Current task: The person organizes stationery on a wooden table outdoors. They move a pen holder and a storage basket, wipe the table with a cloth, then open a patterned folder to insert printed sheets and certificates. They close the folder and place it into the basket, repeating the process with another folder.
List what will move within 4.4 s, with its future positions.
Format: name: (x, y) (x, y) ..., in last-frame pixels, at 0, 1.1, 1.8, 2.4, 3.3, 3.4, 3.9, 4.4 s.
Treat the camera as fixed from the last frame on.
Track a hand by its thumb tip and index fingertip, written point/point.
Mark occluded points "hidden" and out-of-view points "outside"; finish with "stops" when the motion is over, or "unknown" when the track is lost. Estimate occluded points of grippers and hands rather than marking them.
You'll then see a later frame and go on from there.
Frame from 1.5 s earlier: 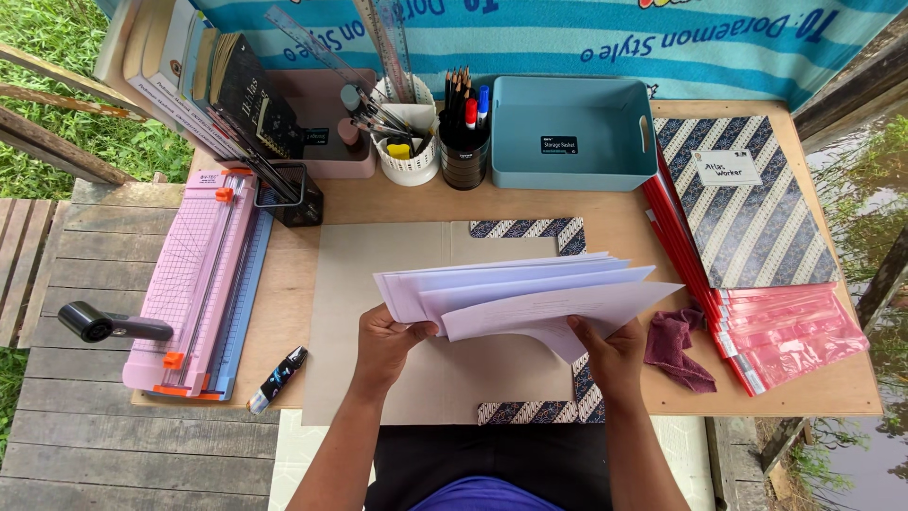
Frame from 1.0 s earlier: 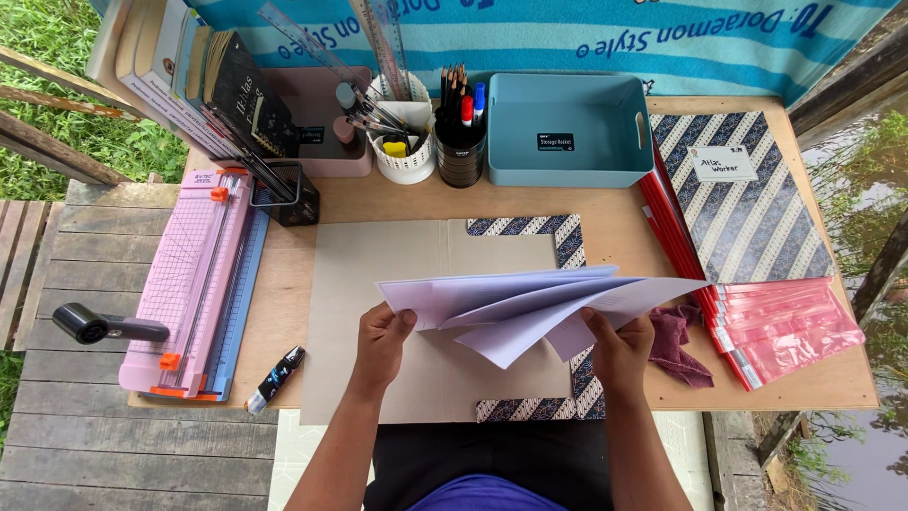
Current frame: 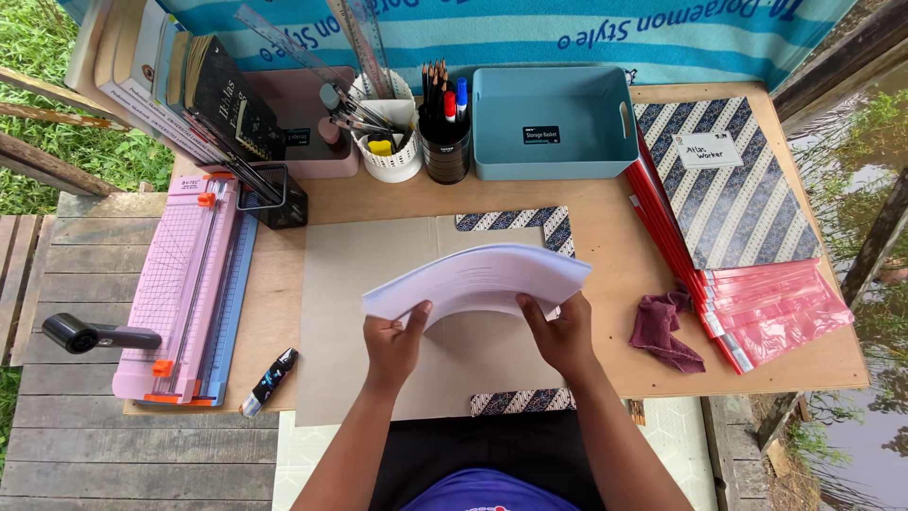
stack of printed white sheets: (477, 281) (493, 259) (486, 274) (476, 271) (487, 248) (479, 259) (452, 299) (451, 295)
batik patterned folder with blank label: (443, 329) (443, 329) (443, 329) (443, 329) (443, 329) (443, 329) (443, 329) (405, 264)
left hand: (428, 303)/(426, 289) (418, 300)/(424, 299) (425, 313)/(413, 273) (427, 282)/(420, 276) (421, 298)/(431, 289) (421, 301)/(432, 297) (410, 324)/(416, 325) (409, 322)/(411, 331)
right hand: (526, 295)/(532, 280) (532, 298)/(529, 282) (535, 299)/(543, 272) (523, 286)/(521, 279) (535, 297)/(534, 279) (532, 300)/(530, 281) (526, 339)/(536, 306) (546, 404)/(536, 381)

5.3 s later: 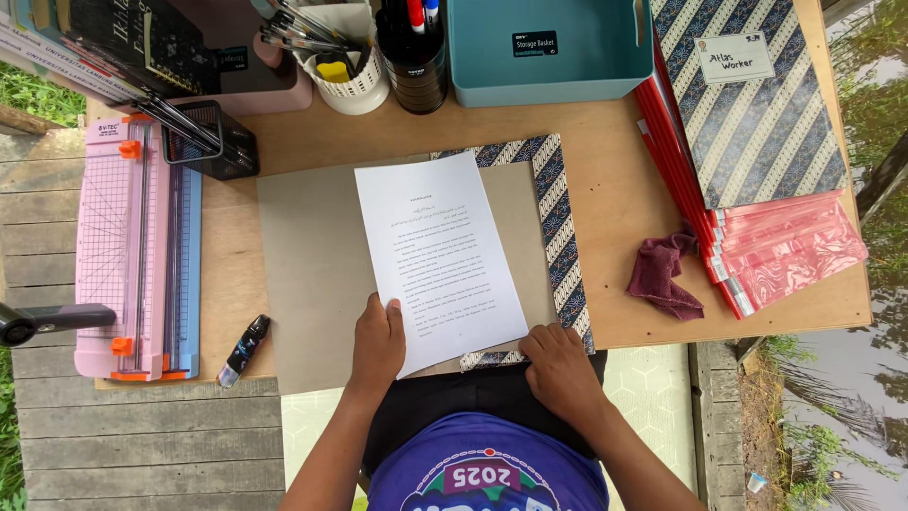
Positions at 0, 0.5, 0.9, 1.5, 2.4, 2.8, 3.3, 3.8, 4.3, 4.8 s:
stack of printed white sheets: (437, 261) (459, 267) (480, 267) (489, 267) (488, 265) (484, 256) (483, 252) (483, 243) (479, 239) (478, 251)
batik patterned folder with blank label: (352, 270) (376, 262) (404, 262) (418, 261) (421, 258) (420, 252) (420, 249) (419, 250) (413, 249) (410, 255)
left hand: (394, 299)/(396, 308) (414, 308)/(416, 314) (442, 299)/(439, 306) (458, 302)/(449, 306) (468, 314)/(431, 289) (497, 366)/(496, 335) (509, 356)/(498, 346) (511, 348)/(515, 308) (517, 340)/(514, 298) (471, 298)/(433, 255)
right hand: (533, 366)/(523, 351) (529, 360)/(518, 345) (524, 366)/(521, 348) (554, 321)/(560, 296) (581, 362)/(571, 298) (580, 331)/(568, 297) (569, 321)/(569, 292) (566, 324)/(566, 281) (544, 319)/(559, 275) (512, 305)/(539, 257)

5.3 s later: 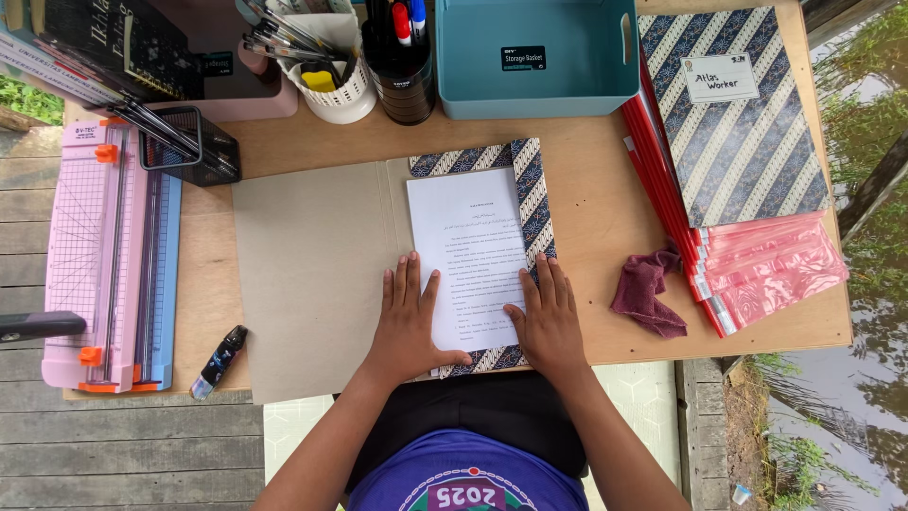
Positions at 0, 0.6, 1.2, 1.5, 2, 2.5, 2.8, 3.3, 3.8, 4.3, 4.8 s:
batik patterned folder with blank label: (397, 265) (397, 265) (397, 265) (397, 265) (404, 276) (405, 278) (407, 275) (406, 273) (405, 273) (443, 282) (483, 272)
left hand: (472, 364)/(431, 269) (469, 365)/(430, 272) (440, 334)/(424, 272) (427, 326)/(420, 273) (354, 320)/(308, 291) (346, 322)/(294, 295) (352, 321)/(286, 298) (316, 313)/(269, 283) (323, 310)/(271, 270) (356, 341)/(362, 278) (468, 356)/(458, 298)
right hand: (506, 304)/(527, 269) (491, 312)/(522, 271) (481, 332)/(520, 268) (486, 358)/(520, 277) (483, 353)/(521, 282) (484, 355)/(522, 283) (483, 353)/(522, 284) (482, 352)/(522, 283) (483, 349)/(521, 281) (491, 343)/(519, 283) (618, 315)/(606, 271)

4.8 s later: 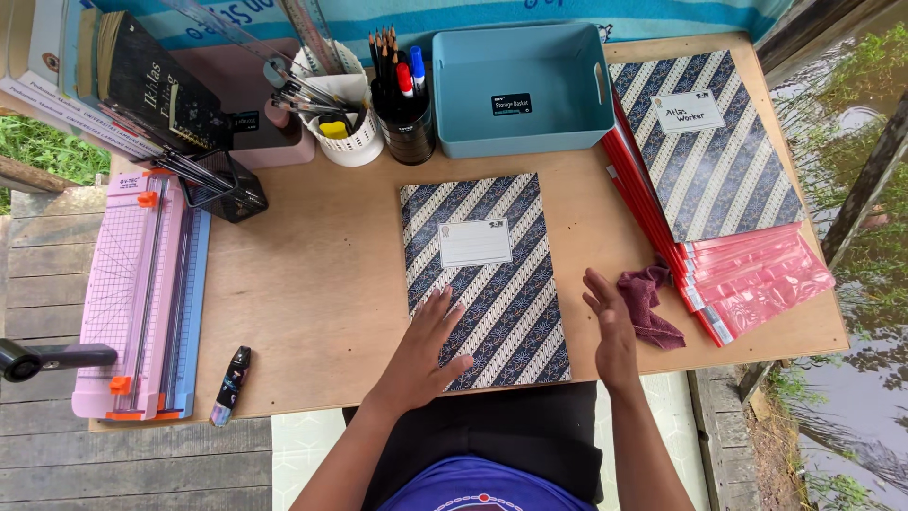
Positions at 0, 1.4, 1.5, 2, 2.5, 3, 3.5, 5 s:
batik patterned folder with blank label: (482, 281) (476, 291) (469, 304) (477, 323) (491, 320) (524, 144) outside (523, 31)
left hand: (472, 358)/(460, 306) (452, 263)/(422, 226) (440, 275)/(415, 245) (418, 349)/(390, 325) (428, 350)/(423, 320) (442, 188)/(438, 165) (451, 48)/(430, 16) (488, 143)/(441, 104)
right hand: (608, 310)/(595, 274) (497, 348)/(522, 302) (509, 345)/(529, 304) (539, 334)/(553, 316) (558, 343)/(558, 324) (601, 199)/(596, 187) (621, 72)/(612, 63) (563, 97)/(585, 74)

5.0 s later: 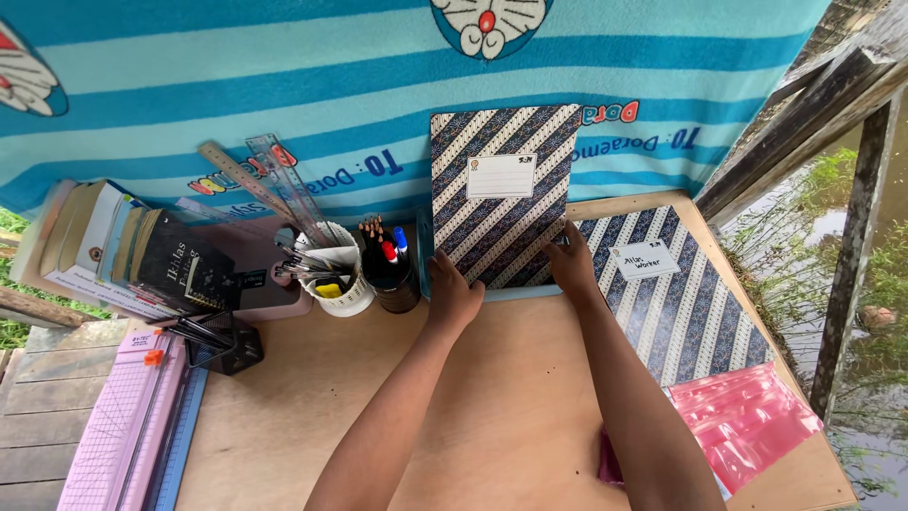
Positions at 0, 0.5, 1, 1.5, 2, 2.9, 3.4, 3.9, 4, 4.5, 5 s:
black correction tape pen: outside outside outside outside outside (257, 501) (354, 380) (340, 278) (341, 274) (340, 275) (342, 283)
left hand: (478, 282)/(434, 250) (479, 308)/(469, 289) (472, 328)/(471, 294) (424, 391)/(414, 362) (320, 459)/(311, 434) (264, 506)/(254, 485) (358, 381)/(348, 366) (335, 302)/(328, 270) (334, 299)/(331, 269) (336, 309)/(335, 279) (342, 300)/(337, 275)
right hand: (543, 243)/(561, 220) (543, 249)/(567, 221) (521, 292)/(525, 269) (462, 343)/(467, 307) (337, 462)/(334, 421) (300, 503)/(302, 464) (368, 371)/(370, 361) (359, 275)/(350, 257) (355, 272)/(347, 254) (345, 273)/(344, 259) (351, 282)/(344, 267)

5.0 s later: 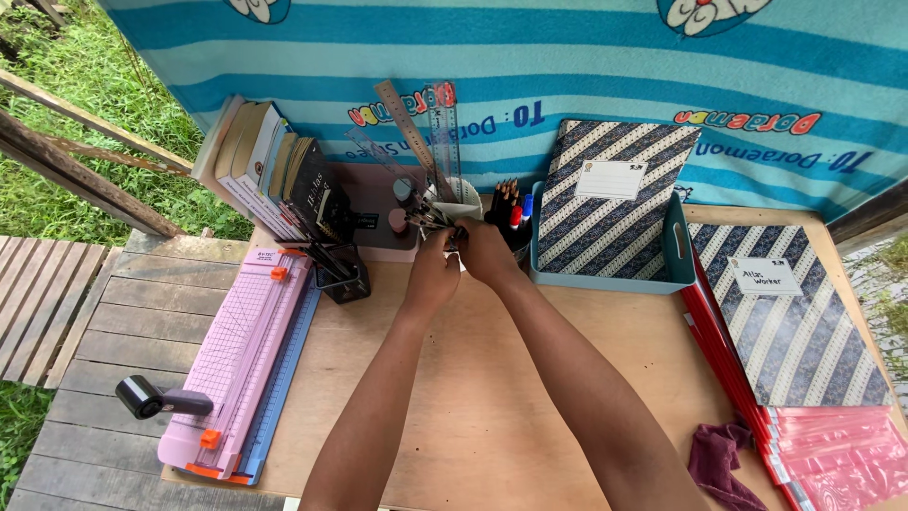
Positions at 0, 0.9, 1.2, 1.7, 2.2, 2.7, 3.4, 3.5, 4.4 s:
batik patterned folder labeled Atlas Worker: (785, 312) (785, 312) (785, 312) (785, 312) (801, 359) (742, 441) (551, 424) (555, 420) (569, 410)
black correction tape pen: (457, 237) (479, 241) stops
maroon cloth: (721, 463) (721, 463) (721, 463) (721, 463) (721, 463) (721, 463) (721, 463) (721, 463) (550, 454)
left hand: (454, 254)/(452, 229) (546, 408)/(553, 389) (535, 440)/(542, 428) (543, 455)/(548, 449) (539, 454)/(549, 446) (589, 447)/(607, 445) (491, 477)/(481, 436) (482, 476)/(472, 428) (505, 458)/(512, 430)
right hand: (461, 238)/(456, 224) (636, 405)/(654, 374) (720, 469)/(741, 444) (734, 401)/(774, 378) (763, 429)/(762, 418) (658, 493)/(664, 480) (606, 493)/(621, 455) (644, 477)/(663, 442) (554, 495)/(554, 458)

